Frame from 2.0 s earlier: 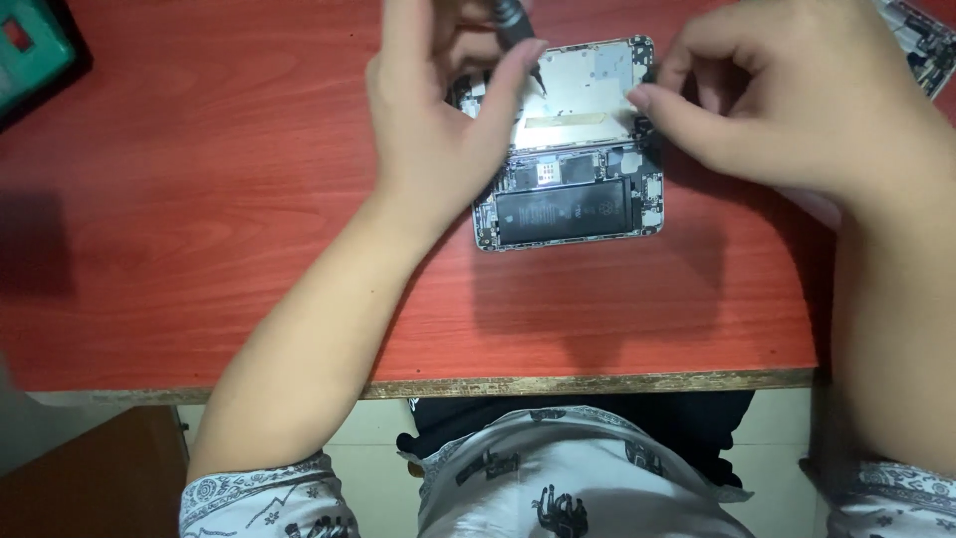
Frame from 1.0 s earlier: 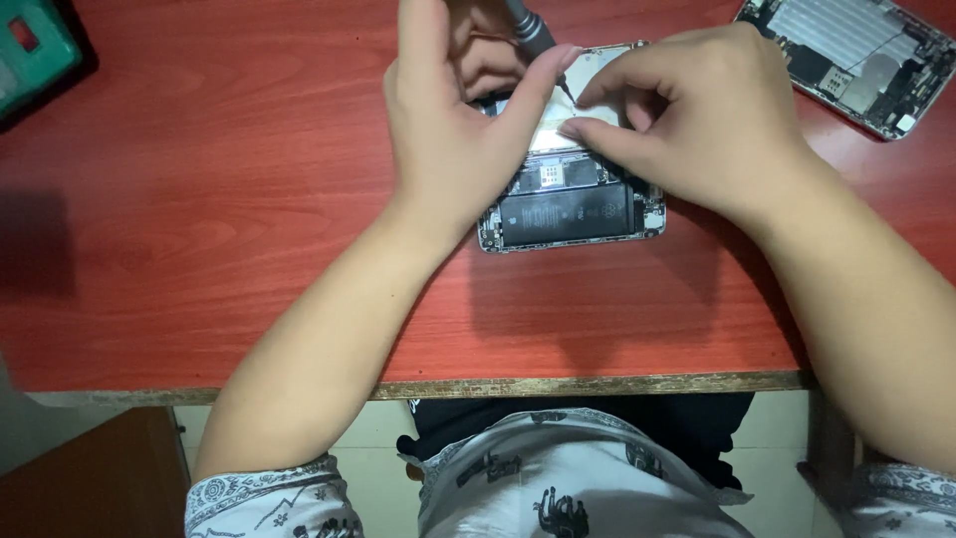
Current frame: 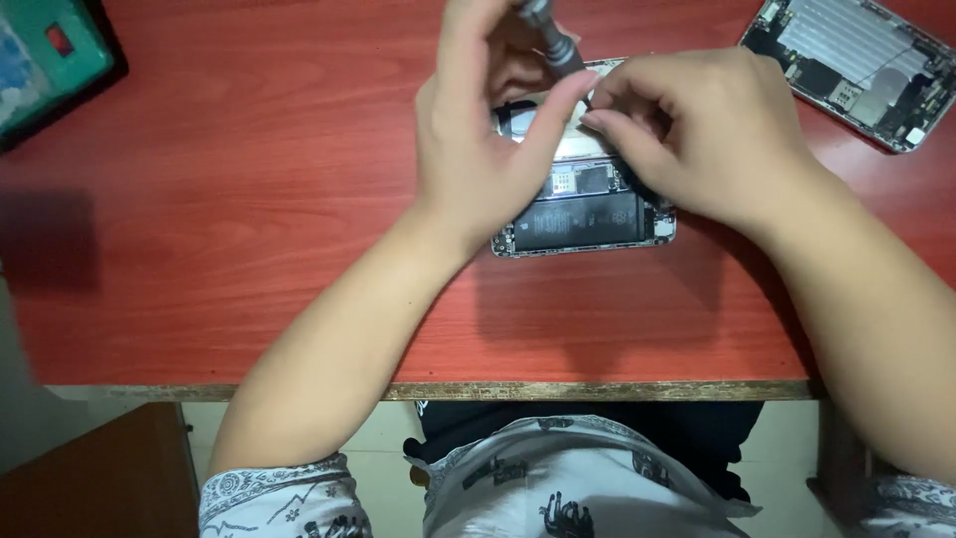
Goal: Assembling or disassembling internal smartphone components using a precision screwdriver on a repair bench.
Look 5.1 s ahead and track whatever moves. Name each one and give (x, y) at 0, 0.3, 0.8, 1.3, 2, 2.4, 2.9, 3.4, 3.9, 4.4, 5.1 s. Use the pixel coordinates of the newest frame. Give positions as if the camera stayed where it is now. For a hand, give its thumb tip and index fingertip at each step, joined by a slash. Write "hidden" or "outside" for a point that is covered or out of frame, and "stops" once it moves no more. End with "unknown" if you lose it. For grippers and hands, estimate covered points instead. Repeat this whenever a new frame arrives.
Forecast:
gray precision screwdriver: (559, 51) (578, 60) (599, 79) (679, 165) hidden hidden (703, 201) (596, 109) (499, 26) (532, 35) (550, 47)
left hand: (589, 78)/outside (589, 89)/(573, 3) (620, 115)/(590, 14) (685, 185)/(710, 118) (738, 208)/(724, 219) (720, 196)/(718, 216) (669, 194)/(718, 216) (729, 224)/(747, 184) (509, 37)/outside (544, 58)/(515, 9) (578, 83)/outside
right hand: (596, 117)/(606, 116) (605, 114)/(623, 114) (697, 58)/(713, 84) (700, 148)/(740, 163) (668, 155)/(727, 177) (668, 149)/(717, 177) (685, 160)/(712, 175) (688, 171)/(724, 178) (661, 120)/(697, 119) (651, 99)/(660, 93) (586, 129)/(600, 118)

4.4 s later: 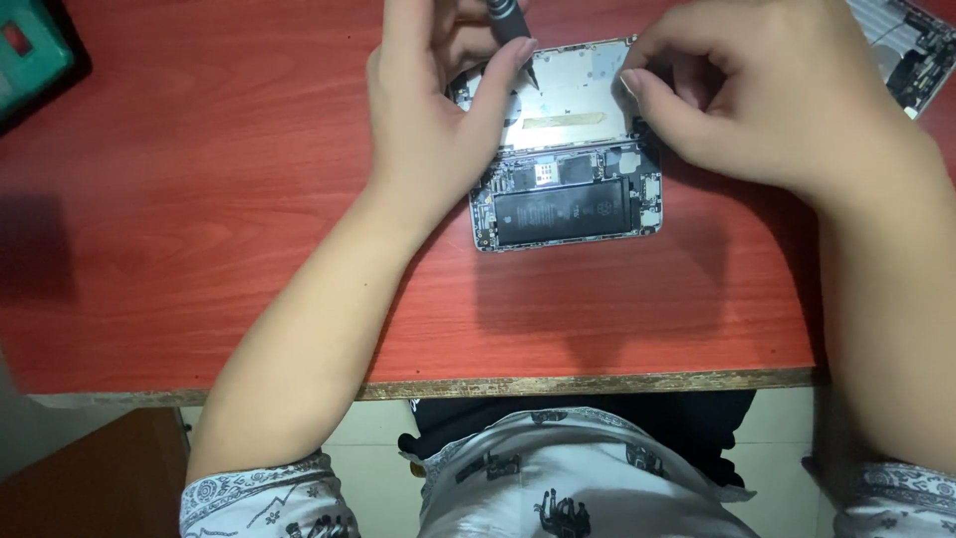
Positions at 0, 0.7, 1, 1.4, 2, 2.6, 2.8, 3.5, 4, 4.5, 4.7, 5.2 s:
gray precision screwdriver: (508, 19) (526, 32) (528, 33) (530, 37) stops
left hand: (522, 43)/outside (557, 69)/outside (566, 71)/outside (569, 74)/outside (569, 76)/outside (569, 74)/outside (565, 72)/outside (565, 75)/outside (569, 79)/outside stops
right hand: (636, 83)/(645, 77) (569, 117)/(583, 105) (572, 114)/(585, 110) (571, 114)/(587, 113) (570, 117)/(591, 115) (573, 119)/(591, 112) (575, 117)/(592, 110) (570, 124)/(589, 102) (584, 117)/(595, 114) stops

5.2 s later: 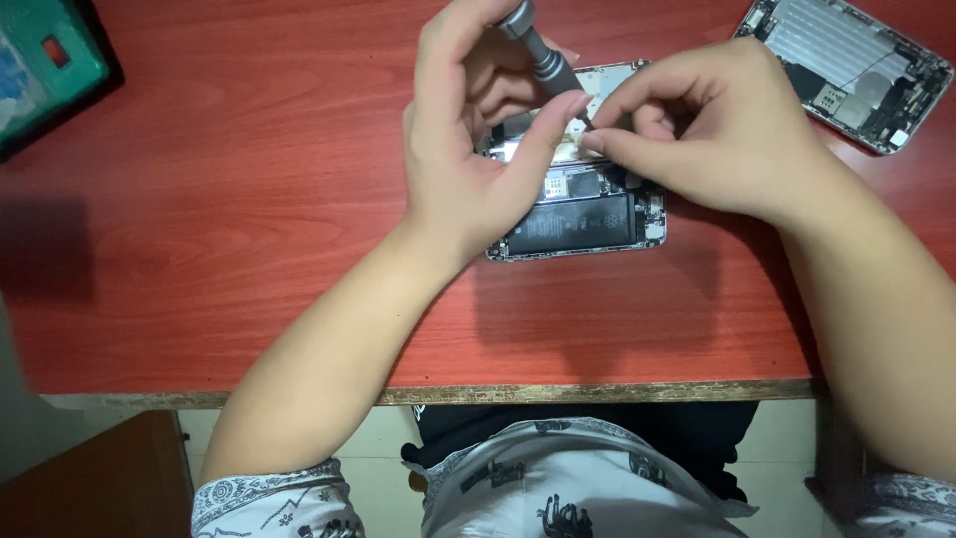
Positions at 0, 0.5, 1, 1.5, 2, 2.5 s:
gray precision screwdriver: (550, 64) (516, 44) (522, 52) (523, 51) (522, 50) (529, 56)
left hand: (583, 104)/outside (530, 59)/outside (533, 55)/outside (530, 55)/outside (534, 58)/outside (563, 89)/outside
right hand: (588, 137)/(598, 136) (670, 30)/(659, 69) (603, 123)/(608, 118) (599, 132)/(605, 117) (591, 133)/(605, 113) (590, 134)/(602, 127)

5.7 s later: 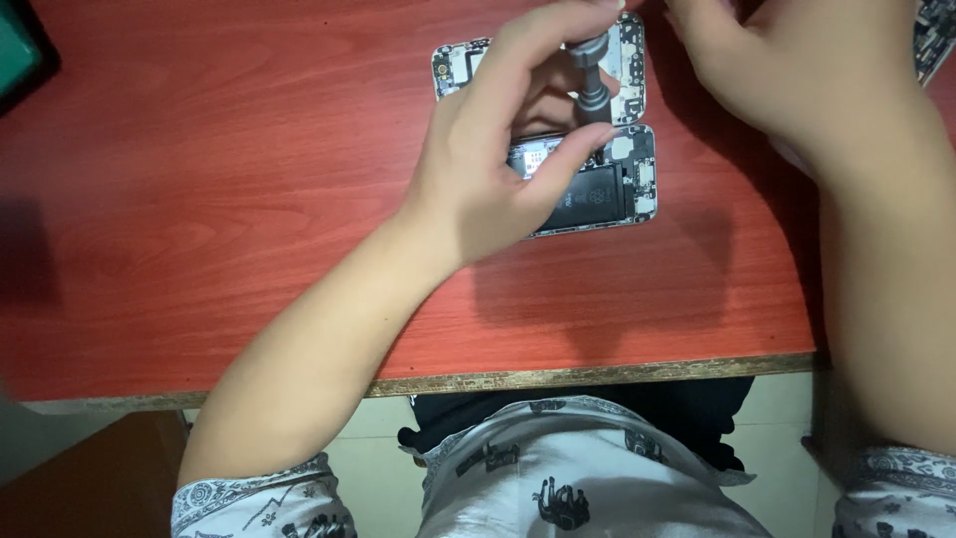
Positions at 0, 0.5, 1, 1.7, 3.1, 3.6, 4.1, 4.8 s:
gray precision screwdriver: (592, 87) (519, 48) (518, 64) (536, 66) hidden (501, 58) (581, 93) (509, 46)
open phone body with black battery: (565, 182) (565, 182) (565, 182) (564, 184) hidden (810, 151) (812, 185) (569, 209)
left hand: (608, 131)/(604, 17) (546, 79)/outside (524, 68)/outside (546, 78)/(488, 20) unknown

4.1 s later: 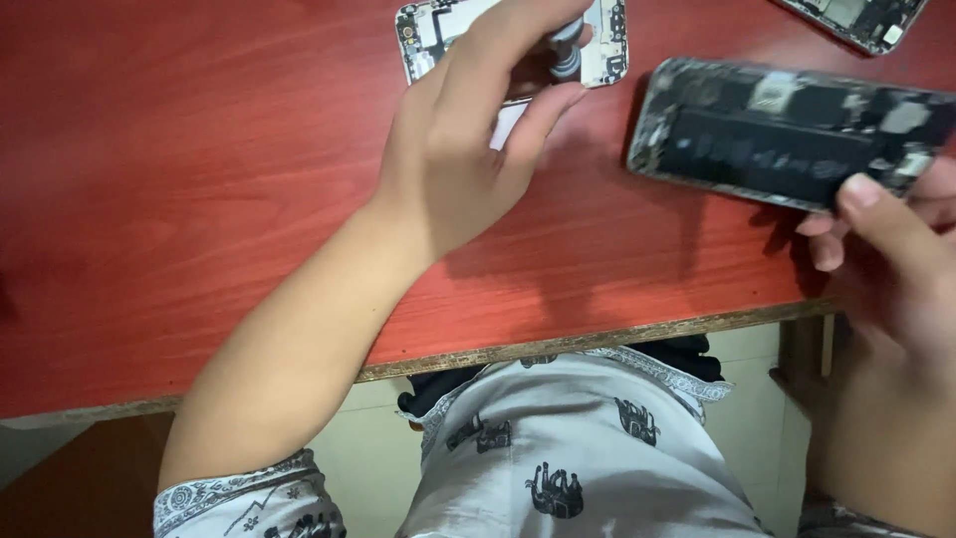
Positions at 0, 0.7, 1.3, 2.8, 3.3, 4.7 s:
gray precision screwdriver: (565, 54) (485, 4) (509, 30) (547, 67) (540, 70) (531, 67)
open phone body with black battery: (796, 138) (552, 177) stops
left hand: (571, 85)/(567, 6) (500, 33)/outside (529, 67)/outside (555, 101)/outside (552, 100)/outside (552, 106)/outside
right hand: (850, 188)/(828, 193) (619, 187)/(672, 225) (583, 107)/(599, 74) (584, 123)/(596, 127) (591, 120)/(601, 131) (581, 140)/(597, 117)

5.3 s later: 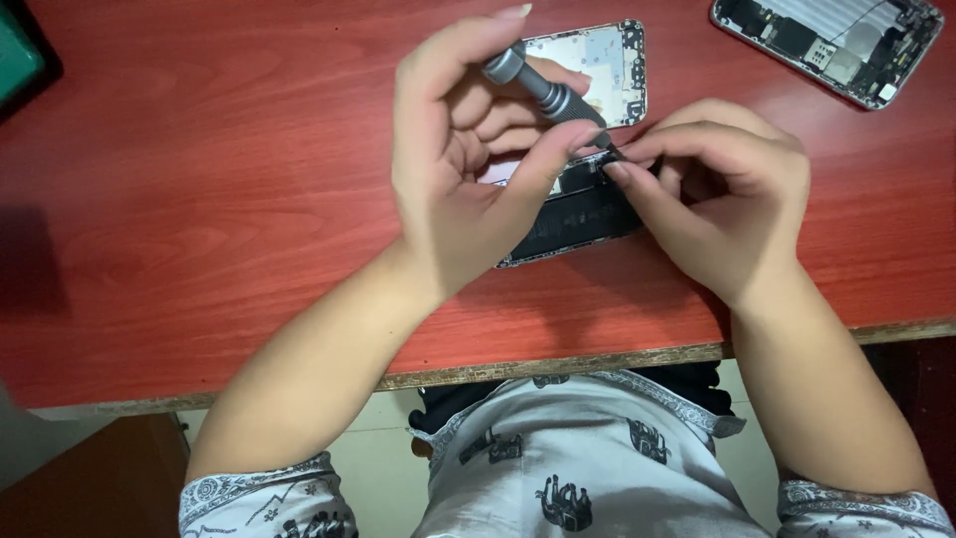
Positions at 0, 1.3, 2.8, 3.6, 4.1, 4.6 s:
gray precision screwdriver: (554, 99) (556, 105) (558, 109) (566, 109) (603, 150) (561, 104)
left hand: (591, 139)/(513, 29) (594, 145)/(522, 41) (593, 149)/(521, 47) (595, 151)/(541, 48) (603, 166)/(621, 112) (582, 134)/(543, 31)
right hand: (609, 157)/(625, 160) (613, 159)/(625, 158) (607, 169)/(627, 155) (606, 166)/(625, 169) (607, 172)/(612, 180) (592, 181)/(614, 151)

